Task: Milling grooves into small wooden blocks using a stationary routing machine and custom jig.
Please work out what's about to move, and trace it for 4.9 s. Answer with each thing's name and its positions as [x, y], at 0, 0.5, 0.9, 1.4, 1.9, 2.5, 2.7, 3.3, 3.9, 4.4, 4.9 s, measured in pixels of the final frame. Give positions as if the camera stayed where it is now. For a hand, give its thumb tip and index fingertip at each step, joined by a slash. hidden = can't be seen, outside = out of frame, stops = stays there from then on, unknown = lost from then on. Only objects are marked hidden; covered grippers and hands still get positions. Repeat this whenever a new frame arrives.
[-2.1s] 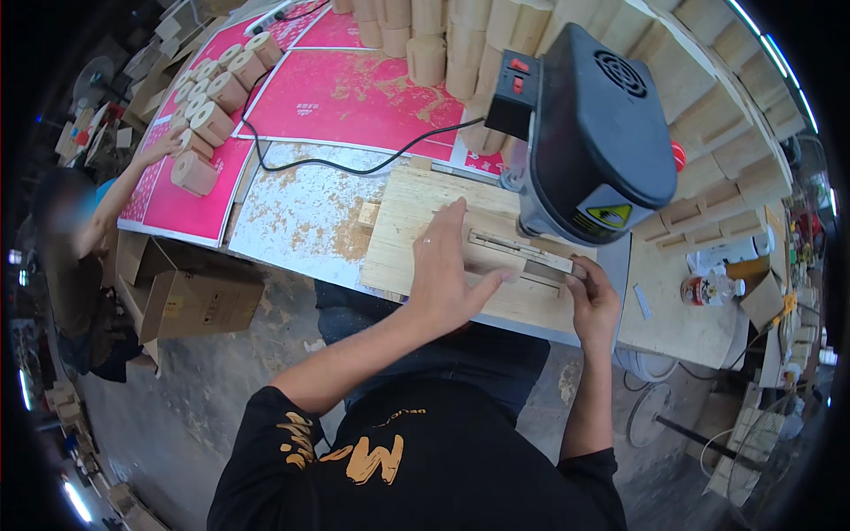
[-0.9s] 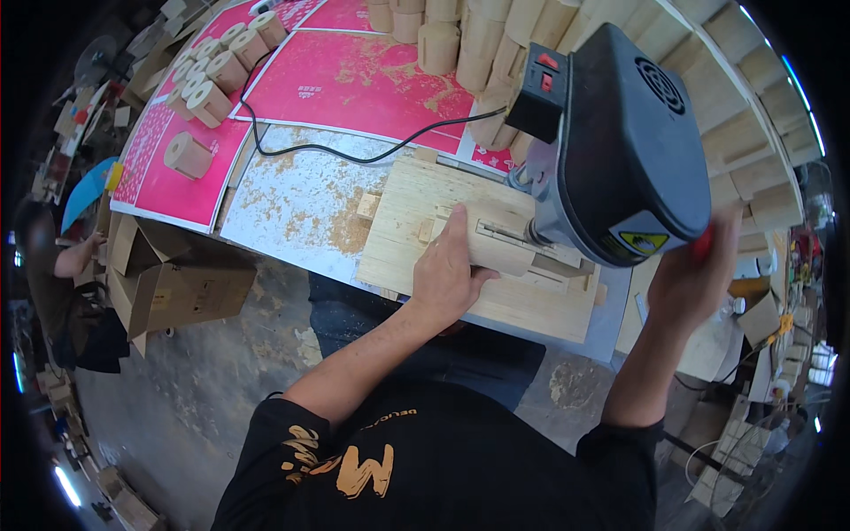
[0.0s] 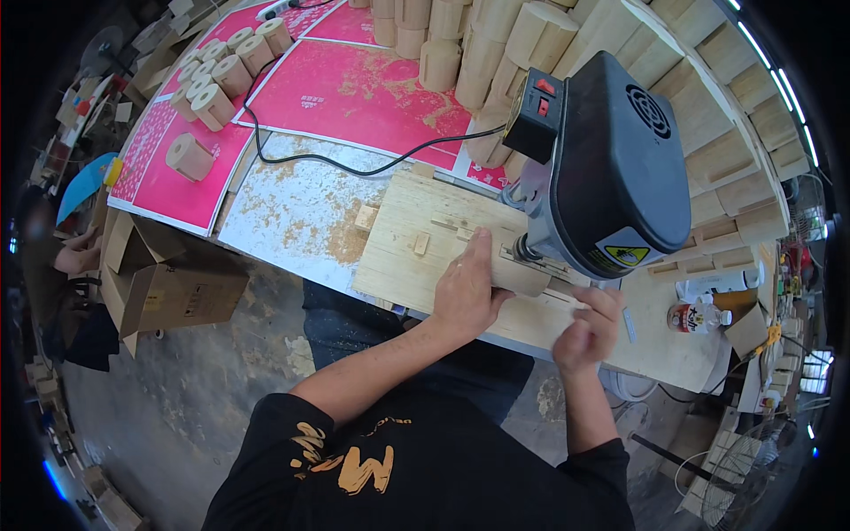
grooved wooden cylinder block: [519, 265] [508, 264] [400, 272] [445, 259] [507, 262] [488, 255] [493, 256] [504, 257] [517, 263] [450, 296] [437, 261]
wooden jig with slotted guide: [563, 285] [560, 283] [514, 298] [521, 282] [551, 276] [538, 276] [542, 276] [553, 278] [558, 281] [513, 306] [517, 283]
feed lever with red knob: [584, 332] [674, 178] [684, 191] [684, 191] [684, 191] [681, 188] [615, 328] [688, 204] [588, 330] [683, 192] [683, 192]
left hand: [507, 291]/[480, 227] [498, 291]/[483, 222] [383, 316]/[390, 253] [413, 274]/[434, 246] [496, 289]/[474, 217] [476, 281]/[452, 211] [478, 282]/[454, 210] [490, 285]/[460, 212] [503, 283]/[480, 209] [425, 329]/[429, 264] [401, 272]/[418, 242]
right hand: [585, 312]/[582, 310] [671, 186]/[660, 163] [562, 316]/[565, 299] [564, 296]/[569, 279] [567, 278]/[572, 264] [725, 201]/[681, 172] [623, 319]/[597, 316] [691, 204]/[663, 202] [574, 300]/[580, 289] [549, 312]/[552, 289] [564, 296]/[569, 278]

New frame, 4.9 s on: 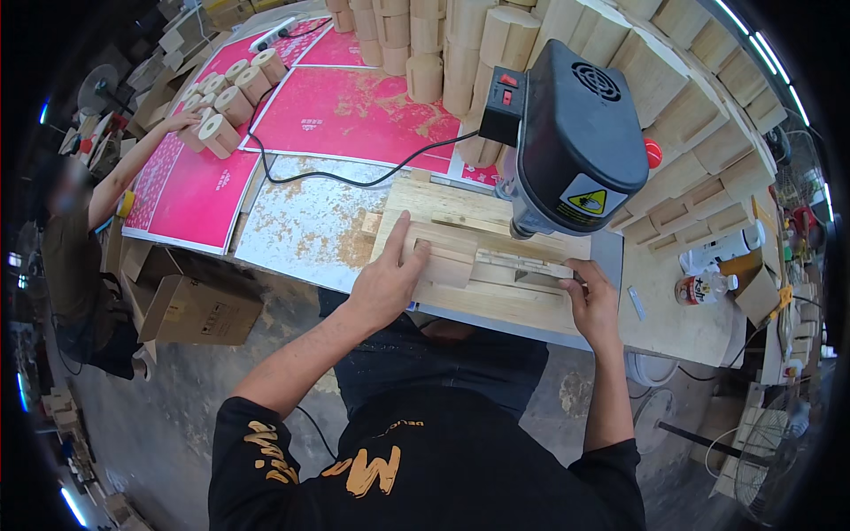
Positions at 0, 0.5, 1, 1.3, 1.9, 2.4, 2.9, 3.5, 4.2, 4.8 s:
grooved wooden cylinder block: [442, 258] [469, 256] [492, 247] [491, 244] [490, 245] [520, 253] [507, 264] [289, 235] [214, 161] [215, 162]
wooden jig with slotted guide: [521, 272] [531, 269] [539, 262] [541, 263] [540, 261] [564, 266] [558, 270] [528, 285] [526, 278] [515, 291]
feed lever with red knob: [651, 154] [651, 154] [651, 154] [651, 154] [578, 293] [588, 303] [647, 155] stops
left hand: [409, 271]/[422, 241] [442, 282]/[456, 237] [487, 274]/[453, 208] [479, 271]/[449, 208] [477, 270]/[447, 207] [504, 278]/[477, 215] [492, 290]/[479, 222] [280, 256]/[277, 237] [249, 161]/[224, 147] [470, 41]/[445, 14]
right hand: [566, 281]/[569, 262] [566, 279]/[571, 261] [561, 252]/[564, 243] [651, 183]/[629, 167] [574, 291]/[574, 271] [591, 284]/[587, 269] [664, 176]/[638, 149] [581, 301]/[585, 283] [572, 298]/[579, 275] [560, 309]/[567, 293]

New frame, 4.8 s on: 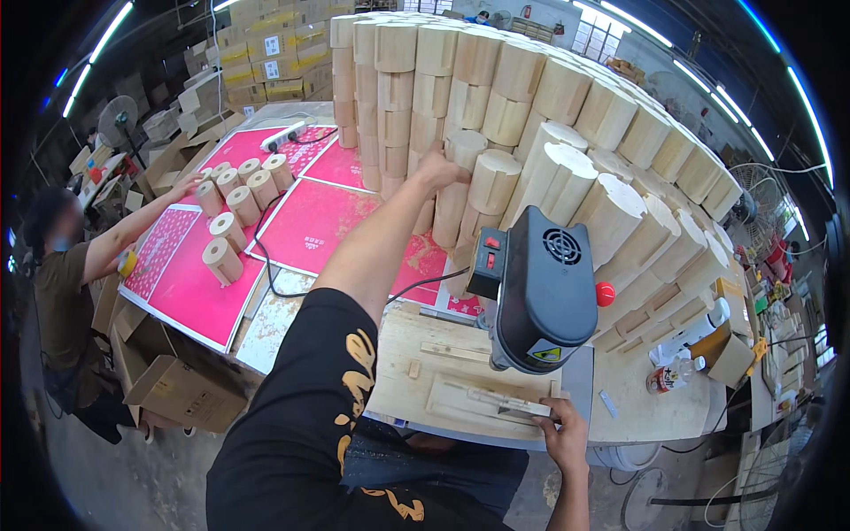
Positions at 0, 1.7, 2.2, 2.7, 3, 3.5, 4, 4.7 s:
grooved wooden cylinder block: [462, 154] [450, 401] [489, 378] [475, 367] [473, 368] [476, 368] [501, 373] [477, 389]
wooden jig with slotted guide: [498, 405] [510, 406] [535, 390] [521, 379] [518, 380] [518, 379] [539, 384] [519, 392]
feed lever with red knob: [604, 293] [604, 293] [604, 293] [604, 293] [610, 294] [556, 404] [564, 418] [615, 278]
left hand: [465, 175]/[445, 143] [432, 420]/[454, 393] [489, 412]/[457, 355] [466, 392]/[439, 343] [462, 394]/[437, 346] [465, 393]/[439, 344] [488, 396]/[465, 348] [461, 413]/[453, 365]
right hand: [539, 418]/[545, 403] [546, 412]/[550, 396] [550, 401]/[557, 381] [543, 390]/[552, 364] [637, 290]/[609, 274] [538, 399]/[539, 388] [548, 401]/[550, 394] [537, 390]/[539, 366]

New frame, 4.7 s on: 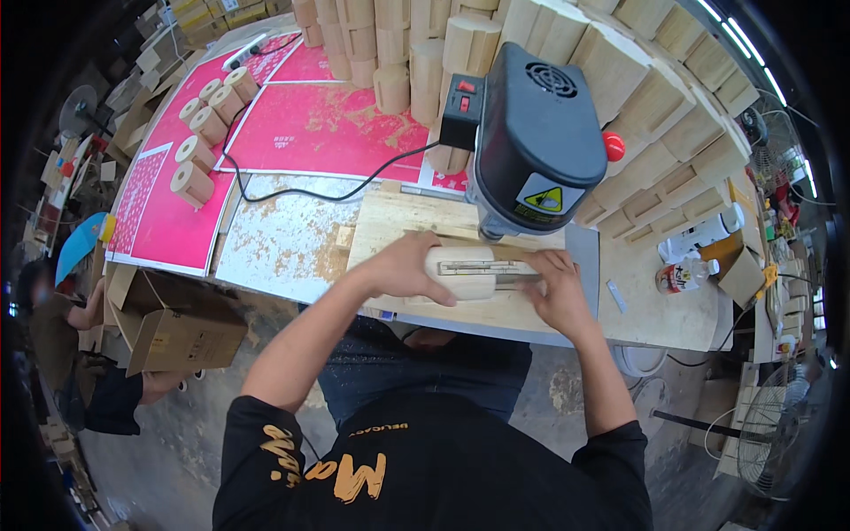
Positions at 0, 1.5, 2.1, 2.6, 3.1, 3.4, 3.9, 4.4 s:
grooved wooden cylinder block: [461, 272] [457, 247] [458, 248] [486, 255] [466, 273] [375, 282] [422, 265] [461, 250]
wooden jig with slotted guide: [511, 276] [511, 260] [510, 261] [525, 266] [523, 269] [484, 296] [497, 273] [514, 263]
feed lever with red knob: [612, 146] [612, 146] [559, 289] [548, 295] [607, 144] stops
left hand: [447, 302]/[436, 249] [453, 276]/[412, 216] [458, 279]/[415, 219] [483, 281]/[443, 221] [450, 306]/[441, 254] [360, 316]/[364, 261] [393, 298]/[408, 261] [461, 282]/[409, 210]
right hand: [531, 273]/[532, 245] [576, 215]/[575, 188] [554, 273]/[554, 257] [531, 277]/[533, 273] [534, 248]/[535, 219] [539, 298]/[538, 277] [540, 280]/[542, 260] [535, 281]/[541, 239]

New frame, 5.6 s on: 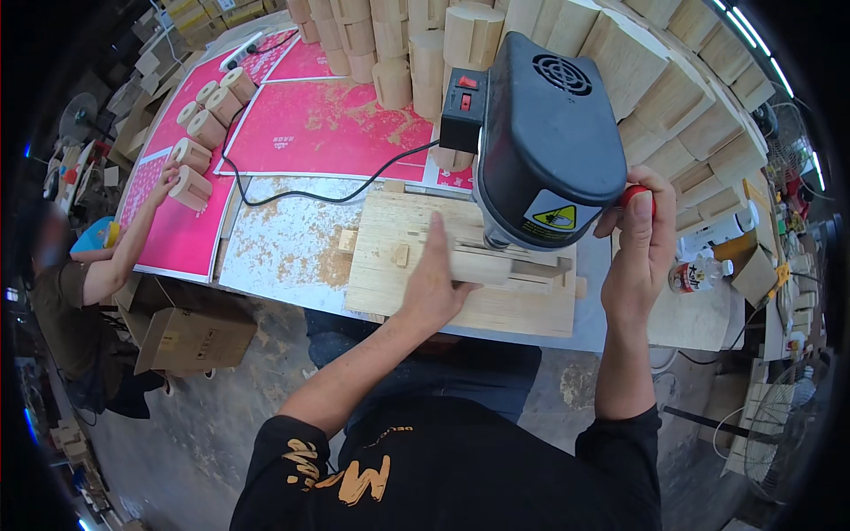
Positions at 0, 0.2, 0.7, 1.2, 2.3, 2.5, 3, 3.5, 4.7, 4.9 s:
grooved wooden cylinder block: [478, 256] [489, 260] [493, 257] [337, 265] [183, 184] stops
grooved wooden cylinder block: [393, 84] [393, 84] [393, 84] [393, 84] [382, 80] [367, 86] [377, 247] [431, 288] [465, 252] [452, 251]
wooden jig with slotted guide: [531, 269] [539, 270] [549, 268] [509, 279] [496, 301] [493, 320] [493, 290] [508, 289] [520, 266] [509, 263]
feed lever with red knob: [636, 200] [616, 211] [631, 225] [623, 141] stops
left hand: [475, 281]/[430, 212] [482, 287]/[443, 222] [483, 285]/[457, 209] [327, 295]/[323, 245] [401, 101]/[370, 76] [388, 97]/[361, 80] [369, 279]/[372, 213] [408, 306]/[432, 266] [472, 288]/[427, 226] [457, 283]/[411, 225]
right hand: [638, 185]/[612, 167] [623, 218]/[604, 195] [615, 222]/[616, 187] [559, 292]/[560, 270] [560, 321]/[564, 304] [562, 341]/[555, 322] [553, 305]/[551, 284] [554, 297]/[554, 276] [537, 270]/[551, 250] [534, 268]/[545, 252]

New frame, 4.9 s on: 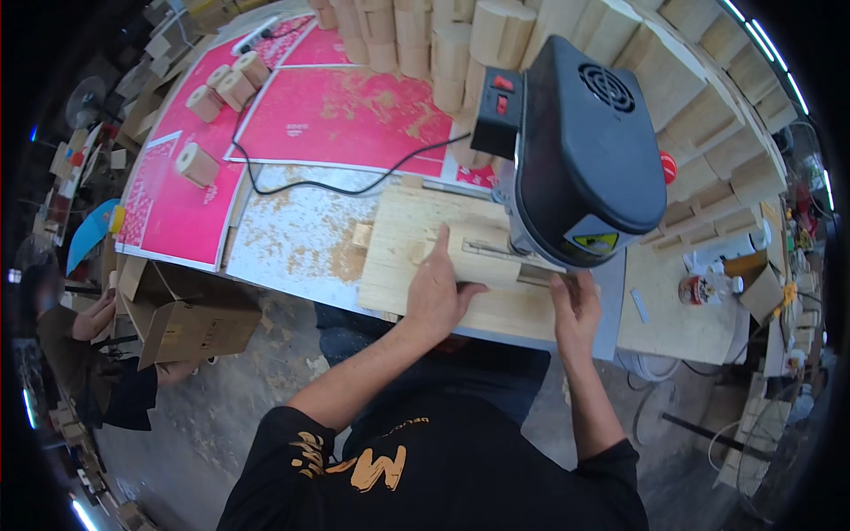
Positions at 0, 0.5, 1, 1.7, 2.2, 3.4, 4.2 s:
grooved wooden cylinder block: [485, 256] [491, 269] [517, 264] [524, 269] [413, 298] [460, 278] [503, 259]
wooden jig with slotted guide: [537, 272] [554, 276] [563, 276] [567, 278] [519, 300] [528, 285] [551, 271]
feed lever with red knob: [665, 167] [629, 320] [670, 227] [670, 195] [673, 173] stops
left hand: [482, 286]/[442, 224] [493, 292]/[455, 231] [505, 290]/[467, 227] [507, 285]/[487, 211] [386, 323]/[391, 264] [417, 297]/[430, 256] [492, 290]/[451, 217]
right hand: [560, 279]/[571, 264] [628, 295]/[614, 288] [673, 215]/[643, 226] [672, 202]/[647, 177] [568, 314]/[569, 291] [572, 300]/[573, 279] [553, 283]/[572, 248]

